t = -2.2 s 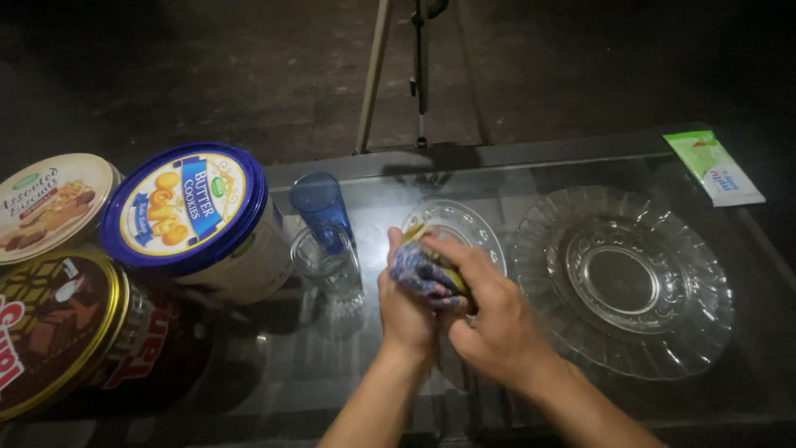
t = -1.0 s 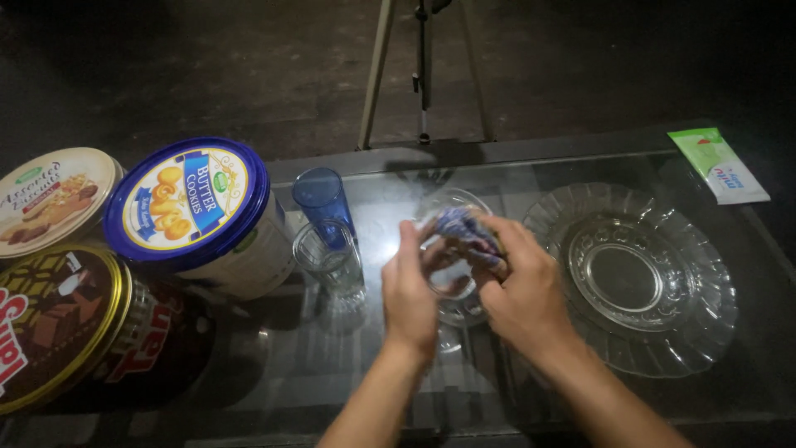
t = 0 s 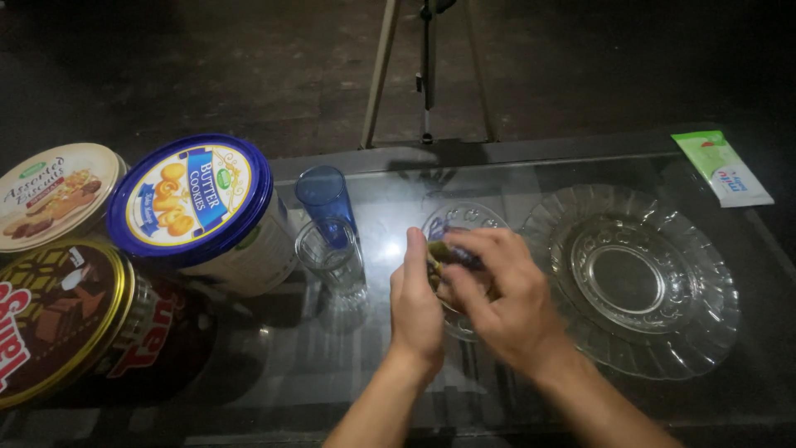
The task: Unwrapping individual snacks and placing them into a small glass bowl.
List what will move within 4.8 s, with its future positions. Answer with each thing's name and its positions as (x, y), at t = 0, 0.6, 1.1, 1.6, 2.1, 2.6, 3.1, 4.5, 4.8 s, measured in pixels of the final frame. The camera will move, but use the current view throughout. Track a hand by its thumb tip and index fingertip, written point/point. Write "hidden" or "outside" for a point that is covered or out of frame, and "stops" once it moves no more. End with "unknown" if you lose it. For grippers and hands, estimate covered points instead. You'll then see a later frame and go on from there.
small clear glass plate: (461, 268) (458, 268) (456, 268) (438, 256) (454, 268) (452, 267) (453, 267) (462, 278) (458, 270)
colorful patterned cloth: (453, 260) (451, 266) (457, 249) (430, 286) (453, 265) (451, 255) (453, 270) (486, 251) (459, 295)
left hand: (407, 234)/(462, 247) (401, 235)/(458, 250) (398, 231)/(462, 246) (368, 229)/(432, 224) (395, 233)/(456, 247) (387, 232)/(453, 237) (389, 235)/(452, 238) (404, 233)/(459, 233) (397, 236)/(454, 239)
right hand: (452, 274)/(454, 239) (438, 291)/(443, 244) (462, 272)/(467, 228) (436, 307)/(427, 270) (449, 292)/(449, 231) (448, 282)/(450, 229) (448, 281)/(458, 264) (480, 247)/(491, 226) (445, 306)/(440, 283)

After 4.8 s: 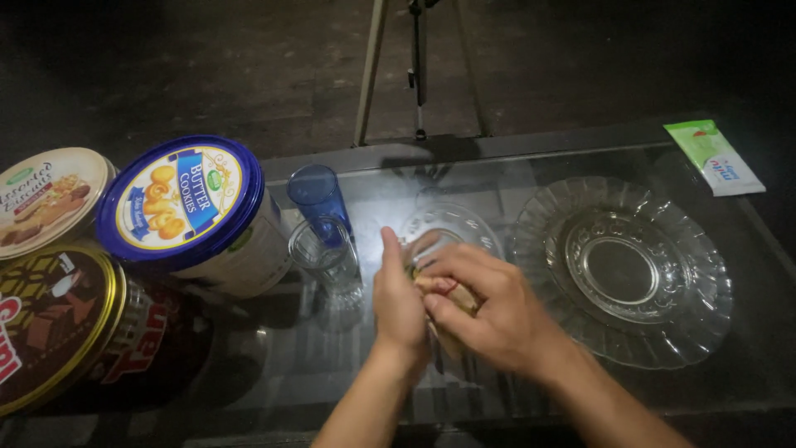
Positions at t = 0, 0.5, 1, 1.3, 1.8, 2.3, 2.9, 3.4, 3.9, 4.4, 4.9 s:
small clear glass plate: (446, 265) (461, 281) (437, 266) (458, 277) (463, 277) (418, 254) (426, 252) (438, 254) (424, 254) (435, 256) (441, 259)
colorful patterned cloth: (445, 290) (461, 248) (473, 248) (455, 284) (483, 235) (456, 243) (418, 270) (444, 240) (433, 257) (429, 269) (445, 237)
left hand: (383, 233)/(442, 234) (405, 241)/(464, 246) (369, 233)/(432, 230) (397, 241)/(454, 256) (398, 240)/(460, 238) (350, 229)/(409, 221) (359, 226)/(415, 222) (374, 233)/(434, 233) (360, 232)/(416, 225) (378, 234)/(429, 231) (384, 233)/(437, 233)
right hand: (431, 301)/(427, 278) (451, 253)/(455, 220) (466, 251)/(469, 235) (431, 286)/(427, 257) (467, 236)/(480, 205) (464, 263)/(456, 228) (436, 291)/(417, 257) (448, 265)/(451, 213) (448, 277)/(440, 235) (431, 290)/(414, 239) (449, 256)/(446, 207)

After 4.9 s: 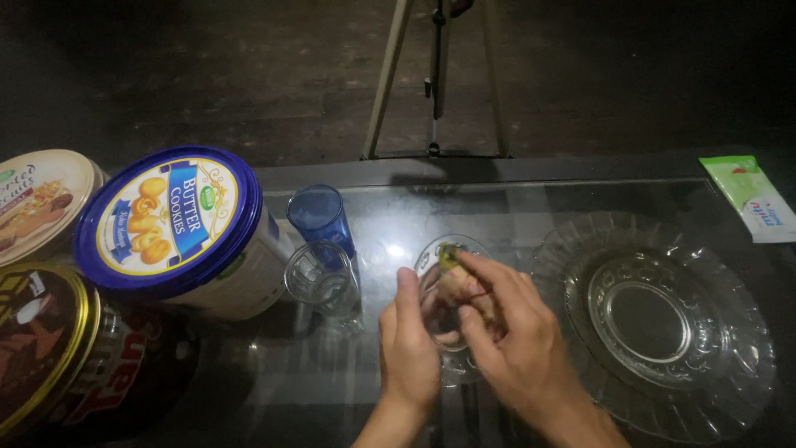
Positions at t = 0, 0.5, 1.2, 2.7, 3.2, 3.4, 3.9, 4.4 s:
small clear glass plate: (456, 306) (438, 296) (452, 295) (440, 293) (467, 309) (451, 301) stops
colorful patterned cloth: (464, 286) (437, 325) (443, 323) (447, 311) (461, 301) (445, 328) (468, 291) (442, 330)
left hand: (395, 274)/(453, 272) (368, 267)/(428, 261) (388, 262)/(442, 276) (371, 264)/(427, 257) (413, 273)/(464, 294) (394, 272)/(446, 283) (399, 265)/(459, 270) (394, 266)/(451, 277)
right hand: (468, 308)/(468, 253) (455, 345)/(431, 299) (447, 345)/(428, 293) (461, 333)/(446, 289) (455, 324)/(456, 266) (443, 345)/(428, 294) (477, 305)/(474, 264) (447, 351)/(430, 300)

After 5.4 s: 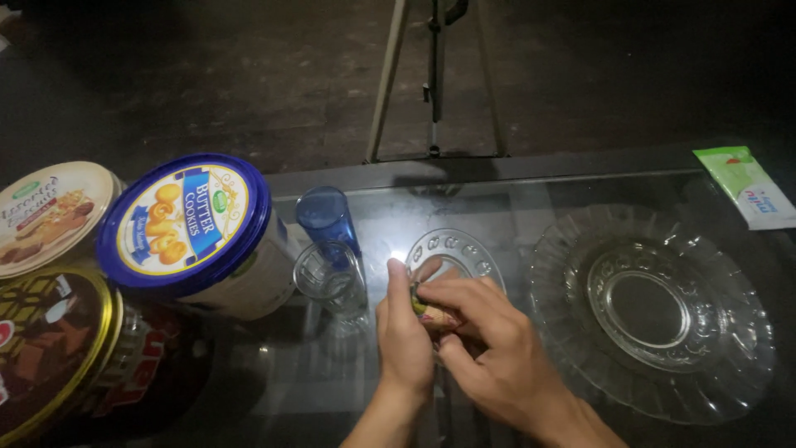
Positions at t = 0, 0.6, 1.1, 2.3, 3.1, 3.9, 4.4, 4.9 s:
small clear glass plate: (450, 292) (452, 293) (451, 293) (453, 293) (439, 283) (424, 274) (459, 295) (435, 288)
colorful patterned cloth: (438, 317) (439, 316) (439, 316) (442, 314) (431, 323) (416, 304) (444, 288) (463, 275)
left hand: (386, 264)/(441, 260) (387, 264)/(444, 261) (388, 264)/(445, 262) (389, 264)/(444, 262) (374, 259)/(430, 251) (359, 248)/(414, 240) (395, 260)/(449, 275) (369, 259)/(427, 249)
right hand: (451, 336)/(426, 288) (454, 333)/(431, 286) (454, 335)/(431, 288) (456, 331)/(435, 284) (443, 343)/(422, 297) (442, 331)/(411, 282) (456, 313)/(441, 255) (483, 295)/(465, 248)

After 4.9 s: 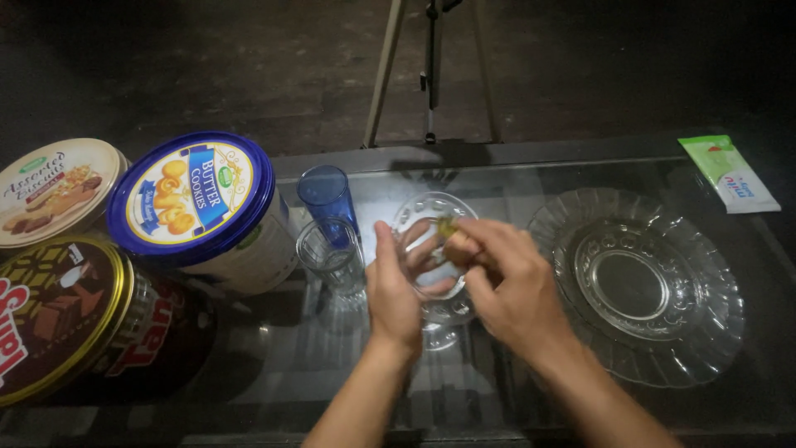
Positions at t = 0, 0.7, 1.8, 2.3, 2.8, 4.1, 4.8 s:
small clear glass plate: (435, 259) (428, 258) (462, 274) (428, 259) (444, 262) (456, 271) (440, 262)
colorful patterned cloth: (461, 246) (454, 264) (461, 248) (454, 269) (436, 294) (478, 241) (480, 243)
left hand: (374, 229)/(427, 224) (364, 229)/(421, 224) (408, 231)/(463, 241) (366, 226)/(419, 224) (386, 232)/(435, 231) (401, 229)/(454, 229) (377, 230)/(434, 227)
right hand: (481, 265)/(464, 221) (470, 278)/(456, 246) (473, 270)/(463, 221) (470, 283)/(449, 256) (446, 310)/(419, 270) (487, 258)/(480, 213) (483, 260)/(480, 222)

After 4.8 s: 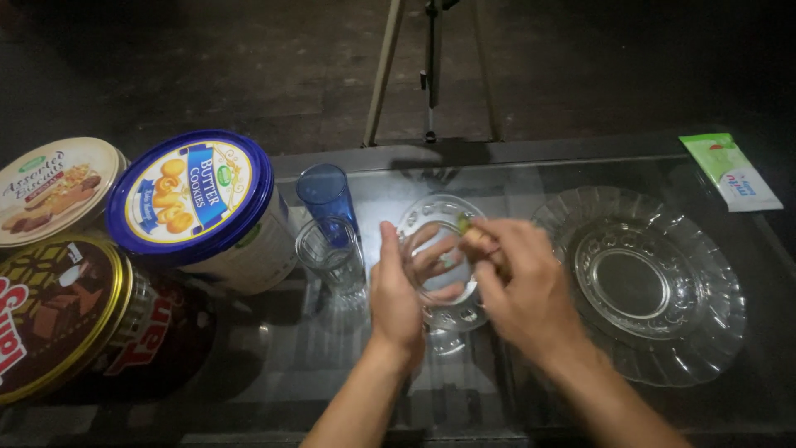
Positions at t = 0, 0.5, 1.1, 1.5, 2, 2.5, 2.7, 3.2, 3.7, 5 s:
small clear glass plate: (442, 261) (436, 256) (480, 277) (435, 254) (431, 241) (430, 236) (442, 230) (446, 242) (455, 229) (480, 224)
colorful patterned cloth: (481, 243) (435, 297) (493, 233) (443, 277) (505, 235) (469, 267) (469, 277) (492, 256) (483, 255) (520, 236)
left hand: (379, 230)/(435, 227) (371, 230)/(425, 228) (446, 232)/(480, 239) (369, 224)/(421, 221) (390, 227)/(416, 216) (380, 240)/(410, 220) (395, 241)/(425, 226) (392, 222)/(414, 225) (384, 228)/(414, 228) (443, 233)/(456, 259)
right hand: (485, 260)/(481, 222) (452, 312)/(423, 279) (482, 253)/(499, 200) (460, 295)/(434, 256) (492, 241)/(491, 229) (448, 267)/(434, 259) (449, 274)/(437, 266) (473, 271)/(466, 259) (457, 278)/(453, 251) (505, 246)/(498, 229)

